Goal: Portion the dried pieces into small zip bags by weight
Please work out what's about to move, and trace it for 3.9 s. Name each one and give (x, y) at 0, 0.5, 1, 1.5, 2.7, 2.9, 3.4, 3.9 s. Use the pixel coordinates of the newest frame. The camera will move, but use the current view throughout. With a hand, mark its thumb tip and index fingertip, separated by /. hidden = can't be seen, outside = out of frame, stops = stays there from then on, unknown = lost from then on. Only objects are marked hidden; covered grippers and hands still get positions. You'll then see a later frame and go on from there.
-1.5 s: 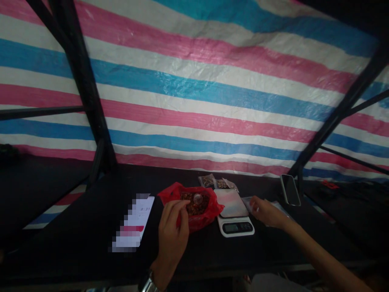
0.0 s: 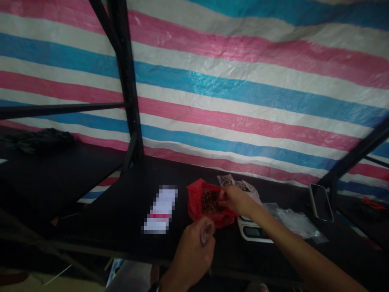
small clear zip bag: (207, 233) (212, 231) (211, 221) (211, 208) (220, 202) (220, 201) (218, 201) (214, 198)
small clear plastic scoop cup: (219, 200) (213, 203) (221, 204) (227, 191) (225, 194) (224, 194) (219, 190) (220, 183)
left hand: (210, 237)/(213, 237) (217, 234)/(219, 234) (221, 218)/(219, 215) (221, 202)/(219, 202) (226, 203)/(222, 190) (224, 202)/(218, 185) (225, 199)/(216, 187) (221, 195)/(210, 183)
right hand: (222, 204)/(220, 205) (210, 210)/(210, 209) (218, 200)/(217, 203) (228, 186)/(229, 190) (225, 200)/(226, 195) (227, 201)/(223, 194) (225, 197)/(216, 190) (223, 186)/(222, 178)

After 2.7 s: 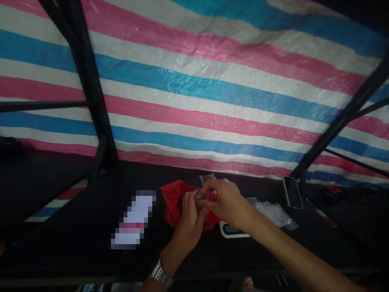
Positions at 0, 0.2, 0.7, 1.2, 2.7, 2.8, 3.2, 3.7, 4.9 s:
small clear zip bag: (199, 204) (198, 203) (197, 203) (191, 201) (160, 214) (161, 214) (163, 209) (163, 220) (185, 214)
small clear plastic scoop cup: (202, 195) (202, 195) (197, 191) (195, 184) (189, 208) (193, 206) (188, 202) hidden (187, 202)
red plastic bag of dried pieces: (185, 204) (185, 204) (185, 204) (185, 204) (185, 204) (185, 204) (186, 214) (187, 215) (186, 210)
left hand: (204, 204)/(201, 191) (203, 203)/(197, 187) (204, 201)/(195, 189) (198, 197)/(188, 185) (167, 204)/(168, 203) (168, 206)/(168, 204) (168, 201)/(170, 201) (165, 201)/(164, 200) (192, 213)/(185, 196)
right hand: (203, 202)/(203, 196) (205, 202)/(200, 196) (202, 198)/(194, 192) (198, 188)/(197, 180) (189, 202)/(190, 207) (195, 203)/(195, 204) (190, 199)/(191, 200) (183, 204)/(183, 206) (184, 203)/(184, 203)

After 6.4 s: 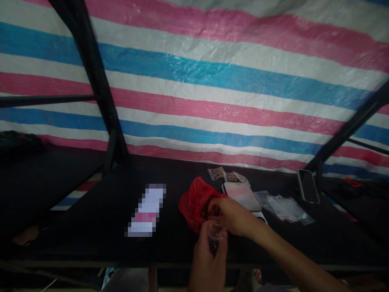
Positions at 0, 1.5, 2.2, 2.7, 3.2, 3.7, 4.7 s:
small clear zip bag: (215, 234) (195, 220) (202, 211) (201, 210) (201, 211) (202, 213) (176, 206)
left hand: (223, 227)/(222, 227) (204, 212)/(201, 210) (206, 209)/(201, 201) (204, 210)/(200, 197) (202, 210)/(197, 198) (208, 210)/(198, 197) (180, 197)/(179, 197)
right hand: (211, 219)/(208, 217) (195, 205)/(195, 203) (207, 189)/(209, 193) (202, 199)/(200, 192) (201, 197)/(202, 191) (203, 198)/(200, 191) (196, 186)/(197, 185)

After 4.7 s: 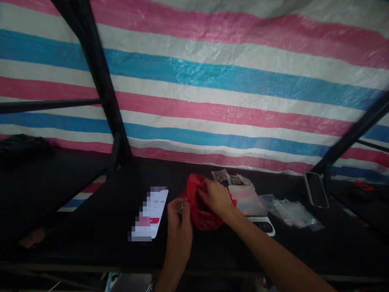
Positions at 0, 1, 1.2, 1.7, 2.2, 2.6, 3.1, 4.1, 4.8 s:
small clear zip bag: (180, 209) (185, 216) (187, 217) (184, 219) (190, 213) (203, 209) (201, 208) (215, 206) (249, 194)
small clear plastic scoop cup: hidden hidden hidden hidden (211, 200) (209, 196) (211, 187) hidden (209, 204)
right hand: (200, 189)/(201, 188) (209, 201)/(210, 197) (208, 205)/(207, 202) (199, 203)/(200, 202) (212, 190)/(212, 192) (207, 198)/(207, 192) (213, 191)/(212, 181) (227, 203)/(224, 206) (255, 180)/(254, 187)

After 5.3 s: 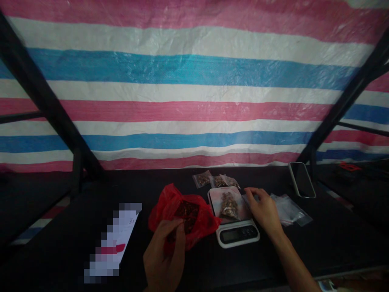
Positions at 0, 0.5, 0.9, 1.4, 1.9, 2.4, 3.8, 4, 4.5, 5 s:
small clear zip bag: (229, 204) (229, 204) (230, 205) (228, 195) (189, 225) (186, 225) (180, 229) (180, 229) (179, 219) (226, 198)
left hand: (179, 224)/(183, 223) (185, 226)/(189, 225) (177, 217)/(178, 207) (173, 231)/(182, 225) (179, 214)/(180, 213) (176, 212)/(177, 212) (173, 217)/(171, 217) (173, 218)/(169, 217) (178, 216)/(175, 202) (174, 217)/(172, 210)
right hand: (246, 189)/(243, 191) (241, 189)/(238, 193) (239, 190)/(236, 190) (239, 184)/(238, 189) (190, 200)/(190, 201) (194, 215)/(181, 210) (200, 224)/(180, 213) (198, 224)/(178, 214) (194, 211)/(187, 209) (234, 189)/(234, 187)

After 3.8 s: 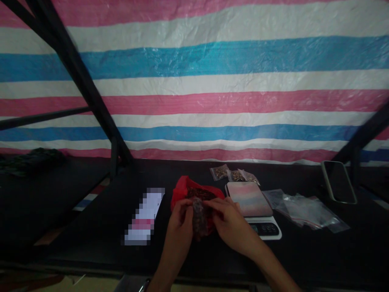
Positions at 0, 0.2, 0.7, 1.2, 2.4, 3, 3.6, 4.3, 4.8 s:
small clear zip bag: (199, 216) (199, 216) (199, 206) (245, 192) (247, 198) (247, 198) (247, 198) (247, 198) (247, 194)
left hand: (194, 203)/(192, 204) (194, 204)/(190, 203) (199, 203)/(195, 190) (196, 203)/(194, 197) (190, 212)/(193, 210) (188, 210)/(193, 208) (185, 208)/(189, 205) (189, 209)/(195, 208) (208, 221)/(216, 221)
right hand: (219, 213)/(199, 201) (216, 213)/(197, 202) (214, 200)/(208, 197) (255, 183)/(255, 181) (265, 187)/(262, 189) (263, 187)/(261, 190) (258, 166)/(246, 176) (263, 190)/(260, 195) (258, 184)/(256, 189)

